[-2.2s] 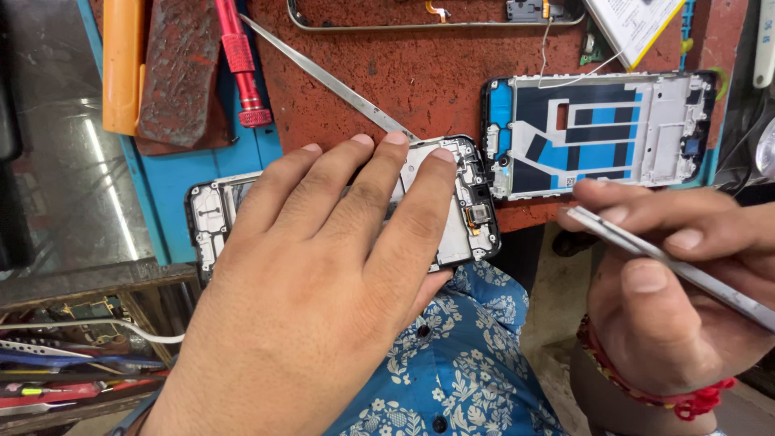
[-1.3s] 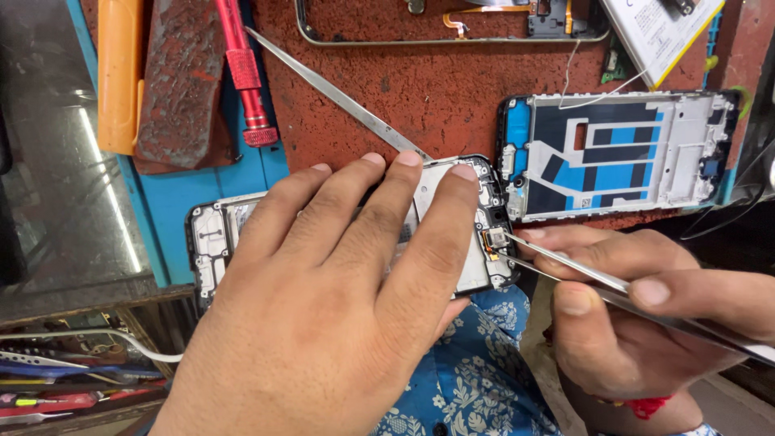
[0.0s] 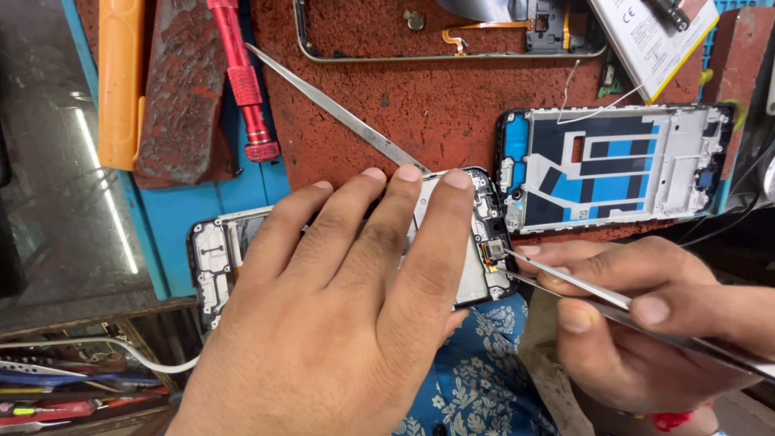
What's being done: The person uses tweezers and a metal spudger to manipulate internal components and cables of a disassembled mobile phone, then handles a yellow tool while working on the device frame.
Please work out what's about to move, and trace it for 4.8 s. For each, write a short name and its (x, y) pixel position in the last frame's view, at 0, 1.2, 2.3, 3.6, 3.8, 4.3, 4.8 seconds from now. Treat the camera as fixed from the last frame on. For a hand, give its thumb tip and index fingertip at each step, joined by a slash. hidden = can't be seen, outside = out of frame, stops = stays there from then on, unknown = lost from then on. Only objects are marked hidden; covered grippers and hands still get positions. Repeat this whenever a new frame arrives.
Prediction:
phone chassis with silver interior: (351, 252) (353, 254) (347, 261) (378, 272) (381, 270) (381, 275) (378, 283)
steel tweezers: (648, 317) (646, 319) (644, 305) (657, 367) (666, 364) (674, 337) (688, 321)
left hand: (467, 318)/(449, 174) (444, 289)/(450, 156) (431, 274)/(453, 175) (453, 352)/(437, 179) (458, 353)/(438, 167) (469, 370)/(428, 136) (478, 373)/(436, 146)
right hand: (575, 287)/(642, 275) (588, 292)/(614, 281) (589, 287)/(663, 266) (578, 338)/(672, 329) (585, 330)/(697, 319) (624, 319)/(730, 287) (633, 308)/(748, 268)

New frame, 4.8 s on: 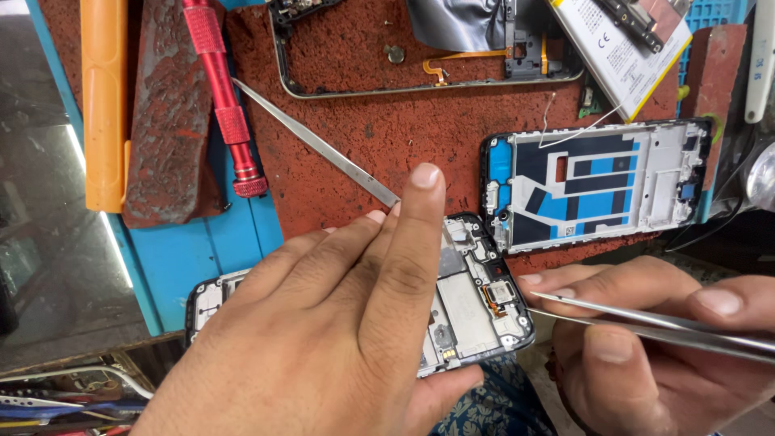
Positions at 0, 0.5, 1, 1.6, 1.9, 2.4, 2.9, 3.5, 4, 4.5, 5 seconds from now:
steel tweezers: (664, 329) (654, 326) (647, 326) (641, 320) (639, 325) (636, 327) (639, 324) (630, 351) (636, 335) (646, 334) (641, 314)
left hand: (463, 390)/(410, 173) (458, 389)/(412, 179) (458, 382)/(425, 183) (463, 375)/(433, 208) (463, 374)/(431, 215) (467, 374)/(434, 218) (471, 373)/(433, 214) (446, 330)/(431, 214) (450, 324)/(433, 214) (474, 363)/(435, 216) (453, 326)/(440, 217)
right hand: (612, 317)/(717, 277) (596, 312)/(690, 281) (579, 317)/(656, 281) (576, 306)/(650, 270) (575, 312)/(645, 281) (562, 312)/(630, 277) (571, 309)/(649, 279) (547, 330)/(616, 315) (559, 319)/(636, 296) (565, 313)/(614, 293) (564, 300)/(629, 281)

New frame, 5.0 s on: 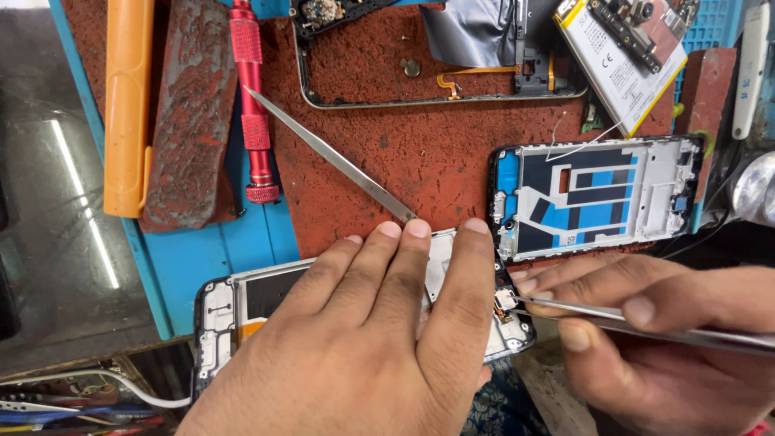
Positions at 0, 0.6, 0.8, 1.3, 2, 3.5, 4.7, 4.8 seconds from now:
phone chassis with silver interior: (363, 312) (357, 315) (356, 316) (359, 319) (349, 315) outside outside outside
steel tweezers: (648, 323) (649, 311) (647, 316) (630, 368) (666, 340) (655, 345) (610, 419) (606, 418)
left hand: (466, 334)/(454, 226) (463, 332)/(459, 229) (464, 326)/(459, 230) (462, 334)/(459, 231) (447, 338)/(459, 240) outside/(454, 341) outside/(467, 352) outside/(465, 351)
right hand: (572, 309)/(636, 291) (553, 313)/(605, 287) (547, 316)/(592, 285) (611, 357)/(531, 317) (639, 343)/(646, 319) (684, 314)/(613, 340) (611, 425)/(581, 405) (607, 428)/(573, 404)

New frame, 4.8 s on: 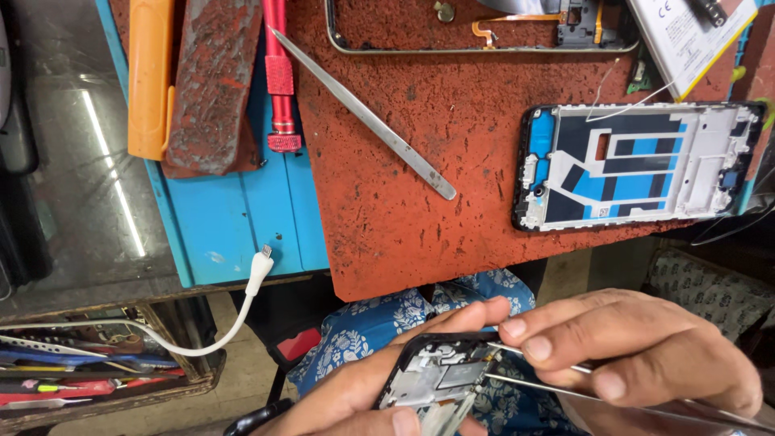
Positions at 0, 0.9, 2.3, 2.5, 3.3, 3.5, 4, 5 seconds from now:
phone chassis with silver interior: (432, 400) (430, 399) (439, 413) (438, 414) (449, 422) (449, 422) (439, 403) (442, 416)
steel tweezers: (636, 388) (590, 398) (624, 397) (611, 414) (624, 332) (624, 329) (659, 315) (718, 321)
left hand: (415, 401)/(484, 316) (441, 403)/(476, 313) (455, 426)/(483, 329) (465, 424)/(483, 324) (469, 433)/(491, 338) (468, 435)/(490, 339) (438, 399)/(485, 330) (428, 415)/(490, 331)
right hand: (637, 397)/(599, 373) (542, 384)/(561, 373) (562, 386)/(546, 374) (561, 400)/(582, 395) (539, 372)/(581, 360) (542, 369)/(579, 358) (583, 327)/(617, 328) (774, 305)/(661, 343)

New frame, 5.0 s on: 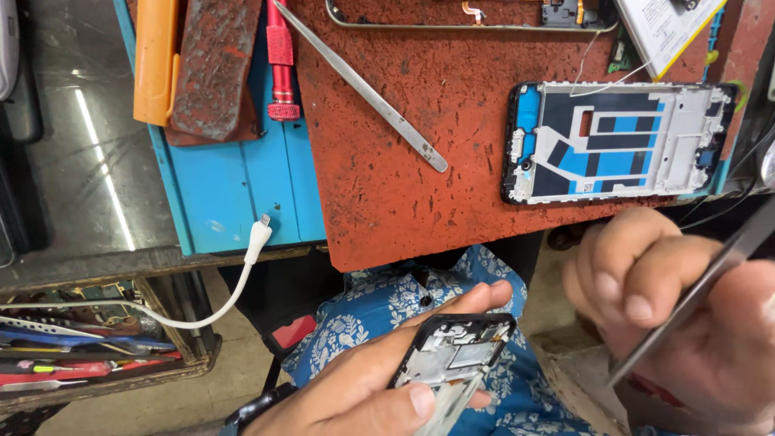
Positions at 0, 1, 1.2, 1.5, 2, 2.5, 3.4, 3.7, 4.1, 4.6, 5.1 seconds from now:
phone chassis with silver interior: (438, 385) (440, 382) (442, 383) (446, 389) (452, 393) (446, 390) (445, 389) (437, 378) (433, 375) (424, 368) (425, 368)
steel tweezers: (700, 291) (633, 346) (634, 357) (631, 319) (635, 278) (637, 296) (627, 260) (639, 257) (606, 321) (565, 404) (558, 366)
left hand: (425, 380)/(484, 307) (442, 379)/(490, 300) (445, 375)/(490, 296) (457, 391)/(497, 308) (477, 397)/(502, 322) (466, 395)/(499, 314) (449, 387)/(501, 318) (445, 376)/(496, 306) (439, 375)/(484, 294) (435, 366)/(468, 284) (438, 371)/(465, 280)
right hand: (752, 273)/(647, 314) (565, 381)/(595, 344) (553, 371)/(587, 346) (567, 342)/(586, 327) (572, 328)/(592, 314) (568, 339)/(588, 326) (557, 322)/(573, 309) (554, 316)/(570, 297) (575, 334)/(609, 340) (476, 330)/(494, 307) (475, 332)/(487, 304)

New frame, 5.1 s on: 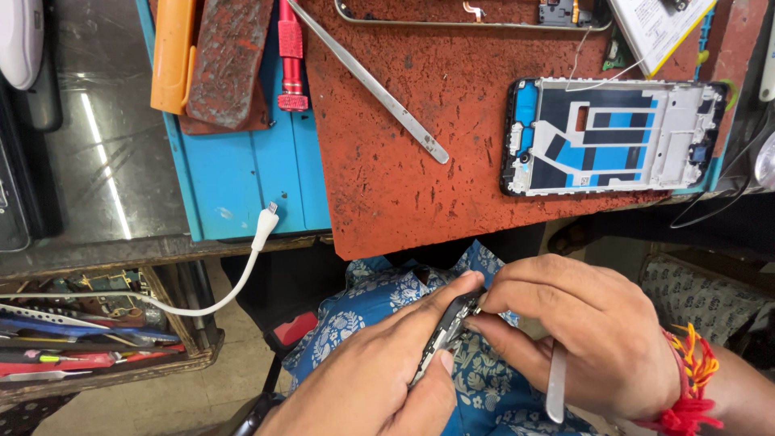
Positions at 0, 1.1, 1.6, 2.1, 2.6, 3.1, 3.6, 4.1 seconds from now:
steel tweezers: (558, 357) (581, 369) (577, 371) (571, 381) (574, 365) (595, 359) (596, 357) (609, 378)
small earpiece speaker with flex cable: (477, 305) hidden hidden hidden (488, 309) (499, 317) (506, 326) (511, 334)
left hand: (441, 363)/(467, 276) (444, 366)/(472, 275) (442, 370)/(468, 273) (439, 368)/(465, 273) (440, 374)/(469, 273) (446, 368)/(481, 276) (454, 355)/(499, 304) (448, 347)/(492, 299)
right hand: (477, 326)/(489, 298) (478, 327)/(497, 288) (479, 324)/(498, 300) (480, 325)/(494, 293) (475, 320)/(499, 297) (525, 342)/(509, 308) (538, 348)/(517, 320) (542, 364)/(529, 324)

